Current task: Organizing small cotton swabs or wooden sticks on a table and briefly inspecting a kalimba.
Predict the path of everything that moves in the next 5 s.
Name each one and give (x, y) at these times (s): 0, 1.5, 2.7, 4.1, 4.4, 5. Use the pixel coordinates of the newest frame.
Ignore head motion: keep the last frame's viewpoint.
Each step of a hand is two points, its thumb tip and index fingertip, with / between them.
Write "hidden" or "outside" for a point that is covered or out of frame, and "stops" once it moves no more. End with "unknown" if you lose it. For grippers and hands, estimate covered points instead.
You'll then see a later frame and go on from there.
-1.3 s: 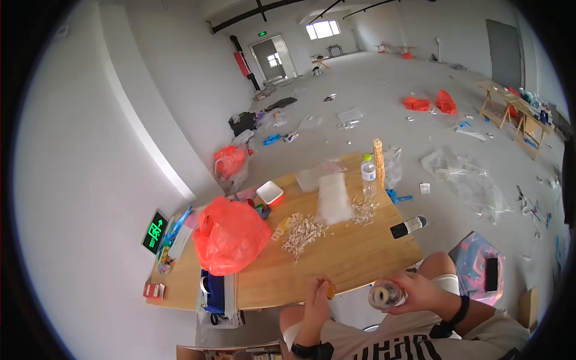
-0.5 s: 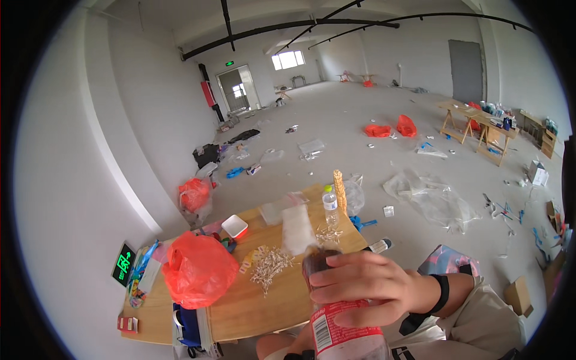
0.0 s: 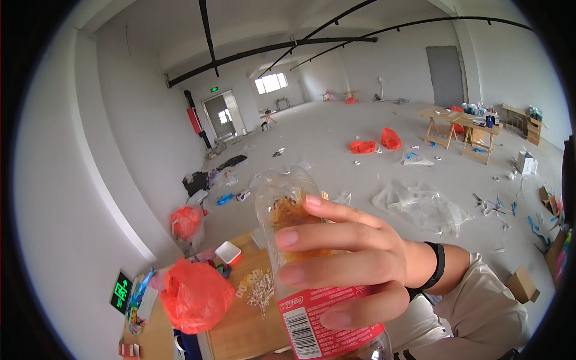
Coca-Cola plastic bottle: (317, 274) (382, 247) (441, 231) hidden (352, 333) (361, 328)
yellow bottle cap: hidden hidden hidden (324, 341) (314, 327) (324, 330)
left hand: (320, 330)/(330, 332) (319, 334)/(326, 333) (319, 334)/(326, 332) (306, 352)/(323, 344) (305, 343)/(305, 333) (323, 348)/(316, 334)
right hand: (304, 299)/(327, 310) (337, 285)/(368, 301) (347, 285)/(398, 302) outside/(355, 344) (363, 350)/(348, 323) (371, 342)/(358, 318)

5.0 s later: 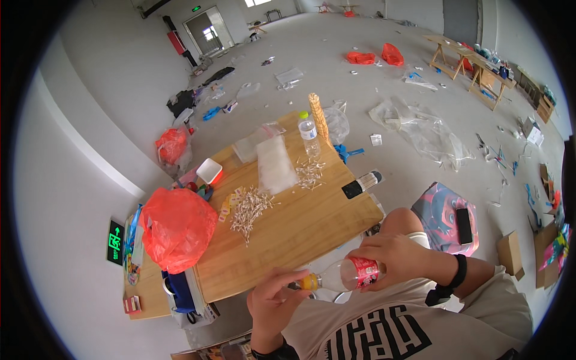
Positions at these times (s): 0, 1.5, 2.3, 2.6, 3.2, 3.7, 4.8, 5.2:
Coca-Cola plastic bottle: (355, 274) (347, 274) (332, 166) (329, 152) stops
yellow bottle cap: (309, 282) (306, 276) (334, 137) (324, 130) stops
small bunch of cotton swabs: hidden hidden hidden hidden hidden hidden (275, 214) (300, 229)
left hand: (309, 291)/(302, 274) (300, 295)/(290, 280) (287, 241)/(281, 233) (287, 241)/(286, 238) (287, 239)/(286, 237) (258, 226)/(251, 220) (271, 217)/(272, 216) (300, 234)/(298, 226)
right hand: (365, 288)/(352, 256) (352, 293)/(341, 259) (331, 187)/(333, 168) (331, 167)/(338, 150) (347, 195)/(350, 187) (340, 228)/(336, 224) stops

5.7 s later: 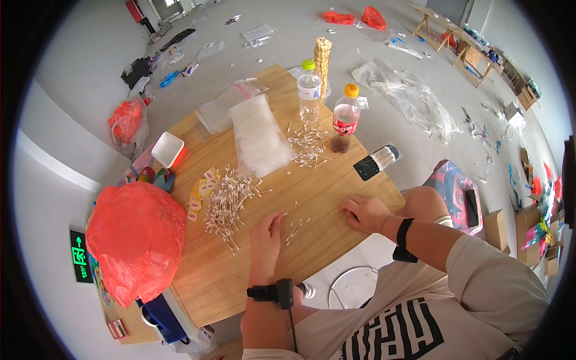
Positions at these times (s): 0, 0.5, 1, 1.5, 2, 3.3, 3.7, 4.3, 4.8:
left hand: (279, 218)/(281, 213) (281, 216)/(283, 208) (283, 216)/(282, 212) (278, 216)/(274, 215) (219, 229)/(213, 226) (215, 231)/(217, 232) (215, 227)/(220, 228) (233, 234)/(225, 235) (223, 234)/(222, 236)

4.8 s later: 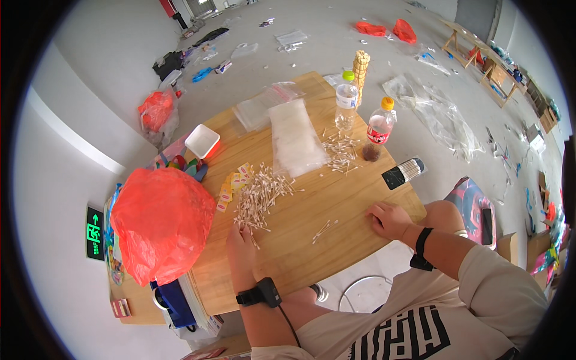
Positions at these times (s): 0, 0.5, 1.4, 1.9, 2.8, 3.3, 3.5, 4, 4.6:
left hand: (248, 228)/(246, 231) (283, 217)/(280, 222) (306, 210)/(311, 196) (314, 224)/(317, 218) (256, 221)/(250, 217) (246, 217)/(246, 213) (230, 223)/(235, 222) (242, 230)/(239, 230) (273, 219)/(269, 219)

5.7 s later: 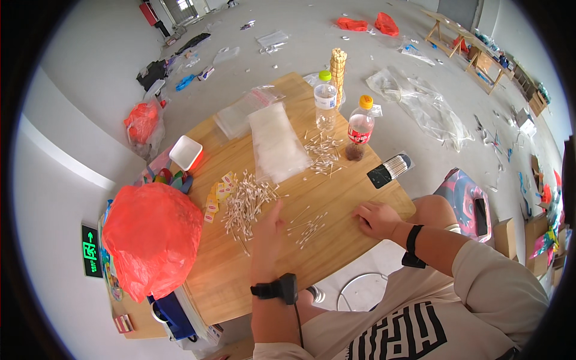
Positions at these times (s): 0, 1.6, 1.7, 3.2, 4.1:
left hand: (279, 222)/(279, 207) (290, 214)/(287, 214) (292, 214)/(289, 214) (250, 228)/(257, 214) unknown
right hand: (361, 222)/(356, 216) (361, 221)/(356, 215) (361, 221)/(355, 215) (357, 221)/(354, 216) (331, 197)/(311, 193)

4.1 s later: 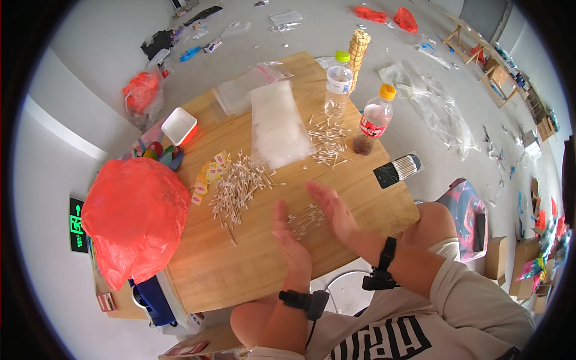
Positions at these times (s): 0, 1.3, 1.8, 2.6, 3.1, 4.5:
right hand: (332, 191)/(310, 184) (330, 197)/(312, 195) (327, 201)/(311, 196) (326, 201)/(311, 191) (324, 204)/(308, 192) (330, 205)/(312, 192)

